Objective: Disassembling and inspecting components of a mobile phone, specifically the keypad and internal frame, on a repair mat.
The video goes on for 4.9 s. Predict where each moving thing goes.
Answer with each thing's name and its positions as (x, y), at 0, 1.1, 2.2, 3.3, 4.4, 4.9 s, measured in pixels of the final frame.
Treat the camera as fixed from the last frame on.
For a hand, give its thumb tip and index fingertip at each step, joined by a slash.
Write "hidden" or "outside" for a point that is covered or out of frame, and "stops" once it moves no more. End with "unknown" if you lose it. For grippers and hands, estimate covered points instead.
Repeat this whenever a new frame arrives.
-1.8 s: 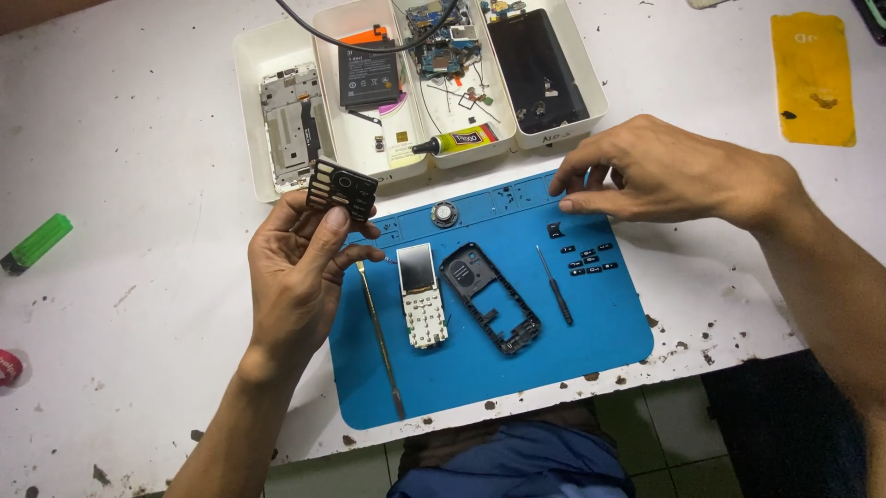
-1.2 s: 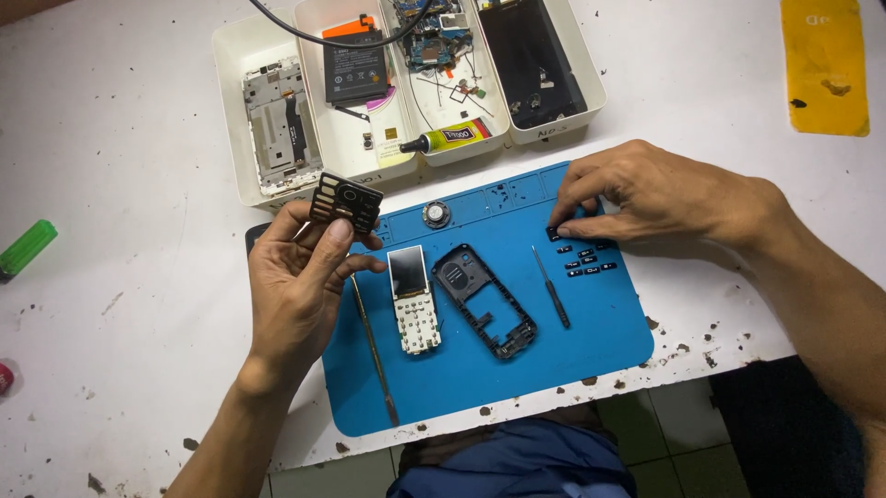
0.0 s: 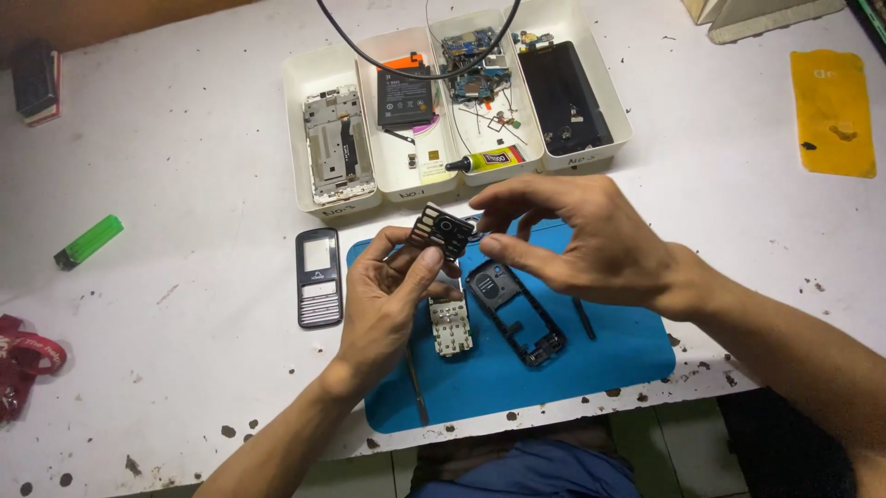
black phone keypad with grey backing: (443, 231) (457, 269) (470, 324) (481, 252) (473, 273) (471, 275)
left hand: (440, 257)/(439, 244) (444, 268)/(443, 257) (462, 286)/(469, 279) (484, 302)/(455, 241) (465, 301)/(460, 250) (463, 300)/(457, 241)
right hand: (487, 252)/(472, 210) (479, 273)/(465, 269) (480, 310)/(470, 277) (476, 296)/(476, 217) (484, 284)/(493, 263) (483, 268)/(472, 242)

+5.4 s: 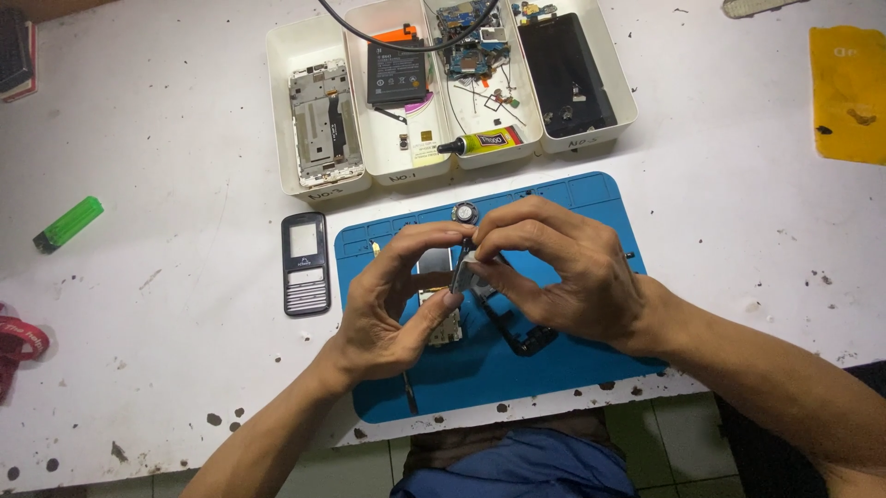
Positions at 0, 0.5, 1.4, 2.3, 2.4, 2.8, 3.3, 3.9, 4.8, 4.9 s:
black phone keypad with grey backing: (462, 270) (459, 270) (465, 263) (455, 249) (457, 249) (460, 257) (464, 261) (464, 258) (461, 245) (461, 245)
left hand: (456, 292)/(458, 239) (451, 286)/(458, 226) (457, 282)/(466, 234) (454, 269)/(456, 235) (455, 270)/(458, 237) (462, 278)/(462, 247) (463, 283)/(464, 251) (464, 282)/(465, 249) (457, 272)/(462, 233) (457, 270)/(462, 235)
right hand: (473, 262)/(480, 254) (471, 259)/(467, 242) (481, 251)/(480, 240) (466, 245)/(466, 225) (469, 242)/(470, 231) (471, 245)/(475, 239) (473, 248)/(482, 245) (478, 248)/(483, 249) (472, 245)/(473, 235) (471, 243)/(474, 236)

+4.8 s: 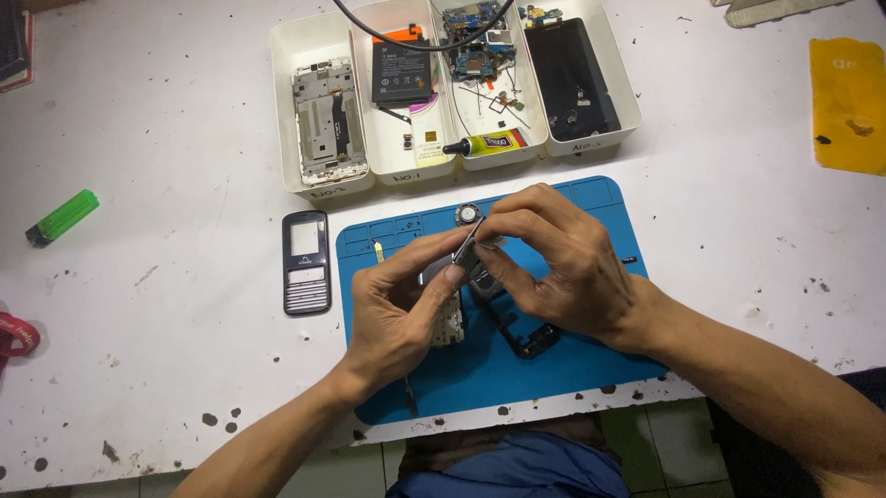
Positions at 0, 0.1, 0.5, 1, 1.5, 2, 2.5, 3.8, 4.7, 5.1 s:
right hand: (478, 246)/(479, 237) (477, 245)/(480, 237) (469, 245)/(468, 229) (468, 244)/(478, 236) (479, 238)/(481, 238) (474, 240)/(471, 213) (475, 249)/(473, 244) (470, 246)/(463, 233) (469, 240)/(474, 243) (469, 238)/(474, 242)

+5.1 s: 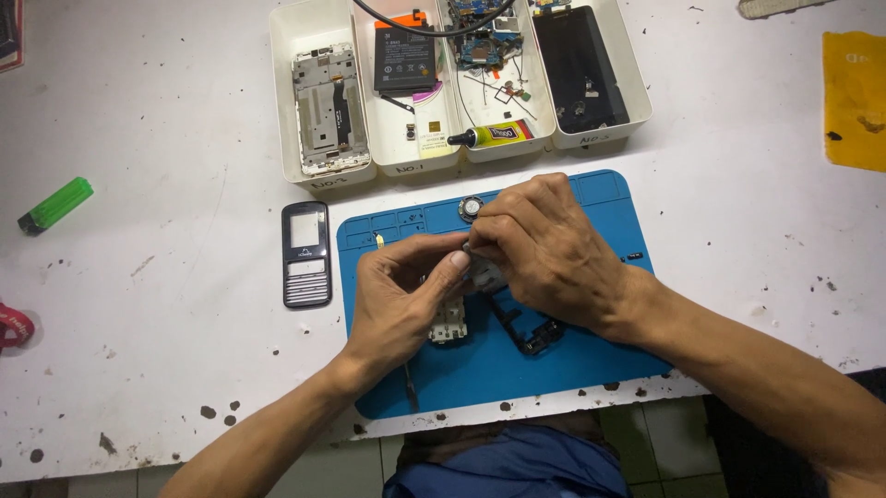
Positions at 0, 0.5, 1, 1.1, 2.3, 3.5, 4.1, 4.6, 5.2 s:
black phone keypad with grey backing: (469, 252) (485, 271) (474, 234) (472, 227) (464, 246) (454, 247) (462, 252) (473, 252) (481, 272)
left hand: (467, 261)/(474, 239) (470, 264)/(491, 260) (463, 260)/(472, 252) (466, 263)/(471, 254) (466, 261)/(452, 230) (458, 255)/(465, 237) (469, 267)/(469, 244) (463, 256)/(458, 224) (469, 262)/(463, 233)
right hand: (476, 232)/(480, 236) (493, 277)/(490, 267) (475, 278)/(472, 255) (474, 279)/(475, 259) (498, 236)/(478, 225) (483, 238)/(470, 239) (484, 249)/(484, 238) (512, 246)/(476, 218) (482, 260)/(470, 239)

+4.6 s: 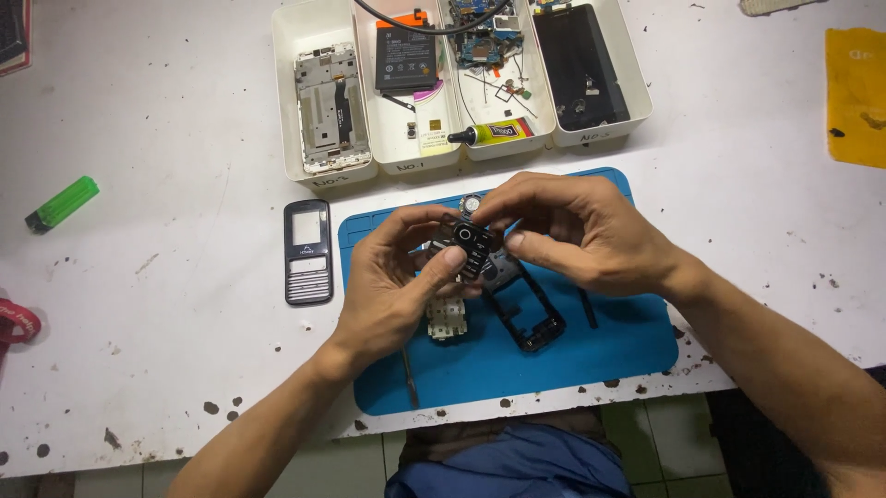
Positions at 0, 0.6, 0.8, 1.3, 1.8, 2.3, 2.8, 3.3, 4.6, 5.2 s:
black phone keypad with grey backing: (471, 249) (479, 269) (481, 261) (481, 257) (474, 255) (480, 264) (484, 263) (493, 272) (493, 292) (498, 314)
left hand: (461, 254)/(456, 222) (467, 260)/(461, 231) (467, 268)/(473, 225) (478, 275)/(480, 222) (474, 274)/(473, 217) (479, 286)/(484, 233) (479, 282)/(488, 230) (487, 293)/(495, 244) (469, 275)/(501, 253) (479, 291)/(495, 274)
right hand: (510, 243)/(474, 215) (480, 257)/(467, 236) (487, 237)/(478, 226) (482, 245)/(488, 233) (484, 238)/(479, 230) (484, 255)/(490, 242) (503, 248)/(486, 239) (494, 263)/(493, 245) (490, 271)/(493, 250) (496, 291)/(479, 272)

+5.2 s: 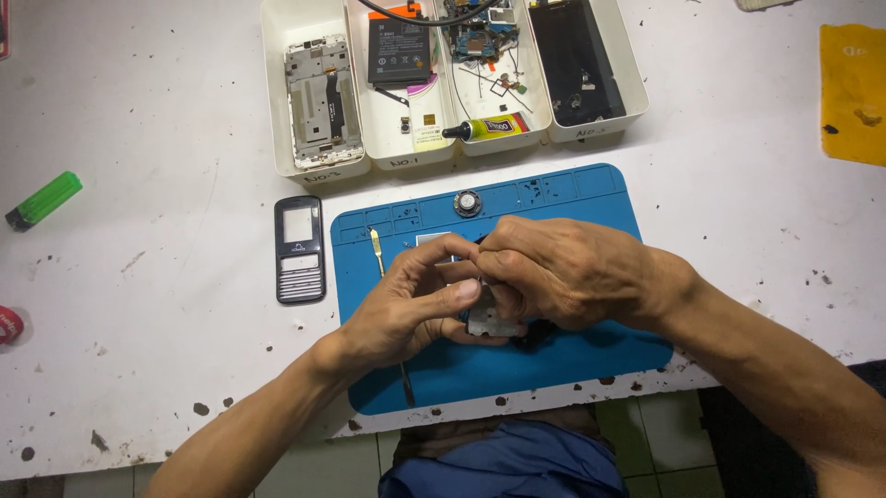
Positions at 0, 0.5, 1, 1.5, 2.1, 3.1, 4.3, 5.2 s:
black phone keypad with grey backing: (494, 313) (483, 296) (483, 286) (483, 293) (477, 296) (500, 320) (466, 271) (462, 236)
left hand: (475, 290)/(491, 272) (470, 282)/(478, 264) (467, 276)/(477, 255) (475, 282)/(481, 260) (463, 272)/(484, 242) (482, 300)/(505, 278) (447, 255)/(438, 233) (432, 242)/(434, 200)
right hand: (492, 289)/(475, 270) (488, 286)/(470, 246) (493, 263)/(473, 253) (480, 273)/(481, 257) (477, 246)/(469, 254) (490, 277)/(473, 276) (497, 263)/(471, 233) (494, 242)/(474, 199)

